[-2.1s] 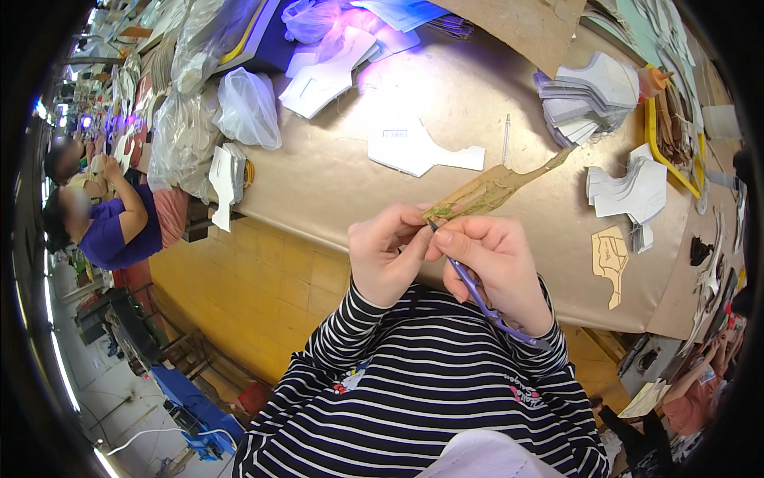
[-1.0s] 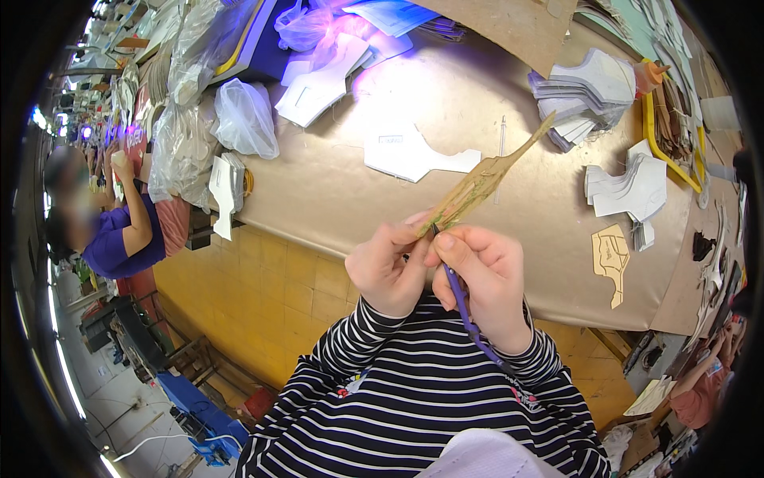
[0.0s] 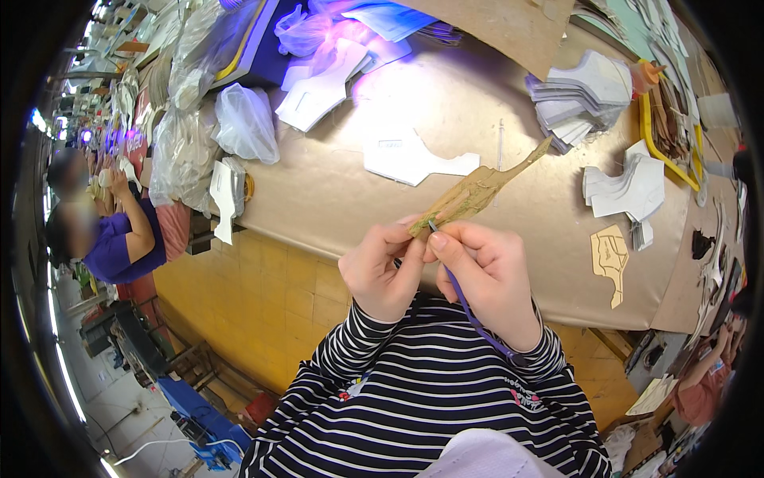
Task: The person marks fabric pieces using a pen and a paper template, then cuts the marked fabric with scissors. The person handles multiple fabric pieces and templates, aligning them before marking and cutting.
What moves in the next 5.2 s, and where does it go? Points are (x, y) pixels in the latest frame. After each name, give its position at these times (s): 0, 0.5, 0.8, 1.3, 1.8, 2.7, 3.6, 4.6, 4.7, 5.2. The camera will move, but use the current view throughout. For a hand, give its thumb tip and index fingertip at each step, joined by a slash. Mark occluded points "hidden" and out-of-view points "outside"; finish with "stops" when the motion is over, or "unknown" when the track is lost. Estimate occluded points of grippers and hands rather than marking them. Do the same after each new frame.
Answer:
tan paper template with green print: (474, 192) (472, 191) (472, 211) (472, 210) (464, 214) (461, 211) (459, 211) (454, 203) (456, 203) (406, 254)
purple-handled craft knife: (461, 296) (444, 297) (487, 295) (480, 291) (476, 294) (464, 290) (457, 290) (438, 295) (438, 294) (502, 282)
left hand: (421, 231)/(411, 232) (425, 229)/(413, 223) (419, 221)/(420, 203) (425, 224)/(429, 207) (426, 228)/(431, 214) (417, 229)/(420, 220) (415, 231)/(415, 225) (414, 224)/(414, 223) (412, 223)/(413, 219) (418, 205)/(426, 181)
right hand: (434, 238)/(425, 258) (435, 229)/(421, 246) (461, 237)/(472, 176) (447, 235)/(473, 161) (441, 242)/(463, 166) (434, 241)/(458, 154) (432, 236)/(455, 158) (430, 229)/(467, 157) (430, 230)/(463, 157) (472, 221)/(460, 222)

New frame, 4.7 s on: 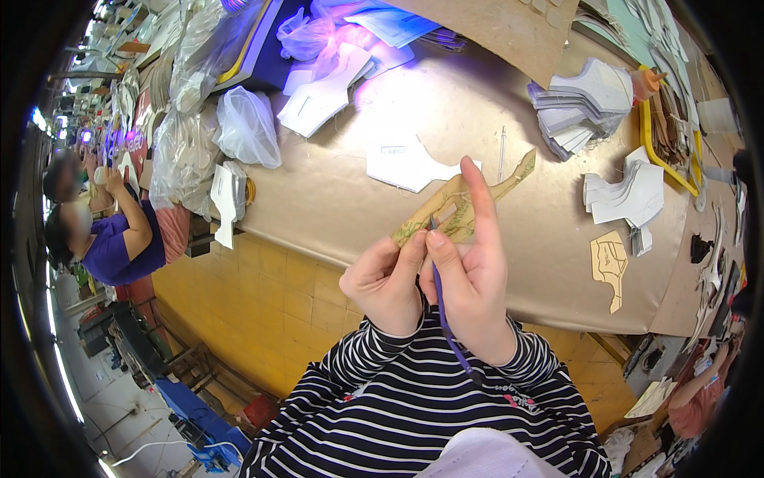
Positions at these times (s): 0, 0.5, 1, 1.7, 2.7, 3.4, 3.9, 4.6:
tan paper template with green print: (458, 210) (409, 260) (409, 206) (403, 200) (402, 219) (373, 182) (380, 185) (377, 204)
purple-handled craft knife: (441, 301) (503, 289) (478, 268) (472, 288) (451, 280) (497, 255) (475, 275) (449, 230)
left hand: (415, 230)/(416, 227) (421, 212)/(428, 188) (455, 240)/(457, 191) (442, 223)/(450, 209) (430, 219)/(428, 200) (419, 203)/(423, 189) (426, 210)/(431, 195) (424, 211)/(425, 197)
right hand: (433, 238)/(466, 165) (474, 229)/(462, 229) (465, 201)/(451, 203) (452, 226)/(440, 256) (444, 222)/(426, 242) (507, 185)/(487, 163) (440, 225)/(445, 176) (435, 227)/(447, 179)

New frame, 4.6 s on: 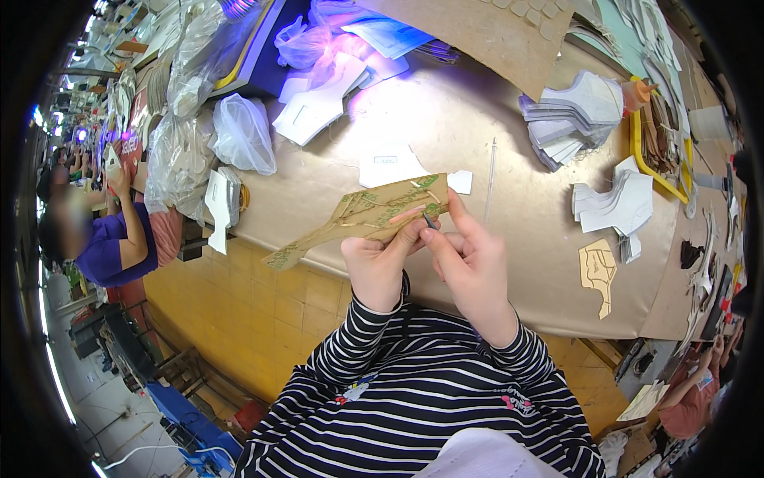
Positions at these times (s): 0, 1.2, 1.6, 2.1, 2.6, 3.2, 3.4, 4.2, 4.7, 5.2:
tan paper template with green print: (370, 213) (367, 226) (364, 232) (367, 239) (355, 214) (359, 239) (358, 236) (357, 250) (372, 197) (387, 175)
purple-handled craft knife: (439, 239) (428, 228) (426, 228) (426, 252) (447, 279) (434, 268) (444, 290) (429, 279) (476, 290) (503, 274)
left hand: (416, 220)/(417, 207) (413, 225)/(408, 211) (406, 228)/(408, 214) (413, 228)/(410, 214) (412, 229)/(412, 209) (409, 229)/(403, 206) (407, 229)/(405, 208) (403, 235)/(401, 219) (423, 215)/(417, 195) (428, 206)/(434, 185)
right hand: (426, 236)/(438, 189) (426, 235)/(440, 191) (424, 237)/(435, 195) (424, 235)/(430, 194) (429, 241)/(431, 195) (425, 234)/(425, 189) (422, 240)/(419, 192) (418, 238)/(411, 199) (447, 230)/(450, 180) (495, 209)/(484, 178)

